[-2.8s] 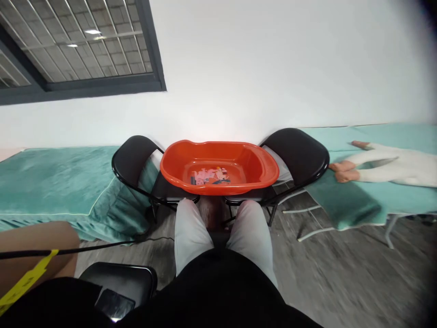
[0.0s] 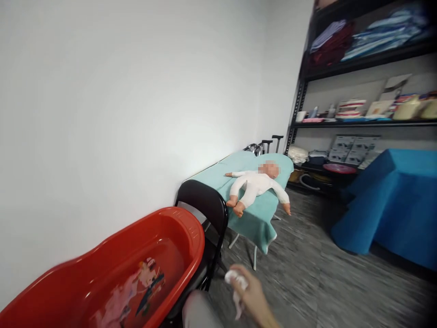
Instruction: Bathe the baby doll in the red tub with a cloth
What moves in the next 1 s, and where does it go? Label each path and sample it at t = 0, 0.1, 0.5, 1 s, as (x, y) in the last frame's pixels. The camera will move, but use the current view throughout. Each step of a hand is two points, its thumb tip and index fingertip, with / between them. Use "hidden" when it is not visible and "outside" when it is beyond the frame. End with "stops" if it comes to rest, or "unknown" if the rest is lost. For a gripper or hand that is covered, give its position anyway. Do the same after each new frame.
white printed washcloth: (236, 283) (254, 253) (280, 180) hidden
right hand: (233, 275)/(231, 274) (248, 245)/(247, 248) (271, 171)/(280, 177) (267, 183)/(275, 185)

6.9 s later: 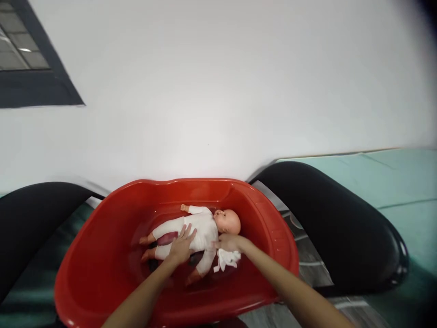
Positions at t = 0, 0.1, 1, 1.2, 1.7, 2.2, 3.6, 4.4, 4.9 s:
white printed washcloth: (227, 259) (231, 239) (226, 206) stops
right hand: (214, 237)/(217, 239) (222, 221)/(222, 224) (225, 204)/(226, 206) (224, 205)/(224, 209) (227, 205)/(228, 209) (227, 204)/(228, 207) (227, 203)/(228, 205) (225, 204)/(229, 204) (223, 202)/(227, 204)

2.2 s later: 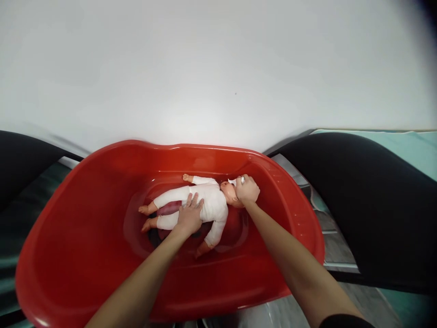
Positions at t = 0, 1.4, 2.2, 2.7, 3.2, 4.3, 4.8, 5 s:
white printed washcloth: (240, 181) (239, 181) (238, 183) (237, 182) (234, 183) (229, 186) (245, 194) (253, 253)
right hand: (240, 177)/(239, 180) (240, 177)/(240, 179) (238, 178)/(242, 178) (237, 175)/(239, 177) (233, 179)/(235, 182) (222, 184)/(220, 184) (246, 186)/(239, 185) (253, 242)/(245, 237)

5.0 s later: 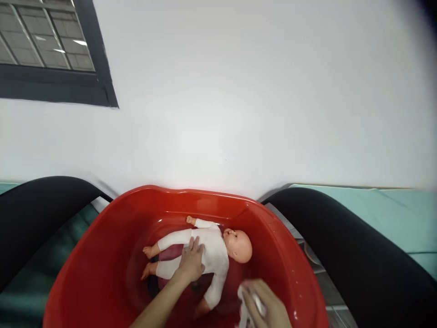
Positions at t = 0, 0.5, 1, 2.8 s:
baby doll in white onesie: (208, 250) (206, 259) (206, 259) hidden
white printed washcloth: (248, 305) outside outside (244, 258)
left hand: (202, 269)/(204, 246) outside outside unknown
right hand: (247, 291)/(240, 287) outside outside (237, 258)/(237, 252)

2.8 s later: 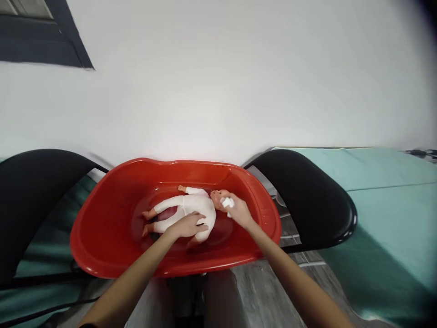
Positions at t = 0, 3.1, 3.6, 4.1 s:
white printed washcloth: (227, 203) (195, 201) stops

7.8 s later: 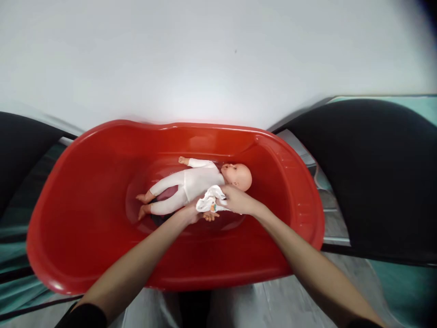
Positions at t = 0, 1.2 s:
white printed washcloth: (212, 200) (170, 176)
right hand: (218, 203)/(212, 204) (180, 175)/(170, 172)

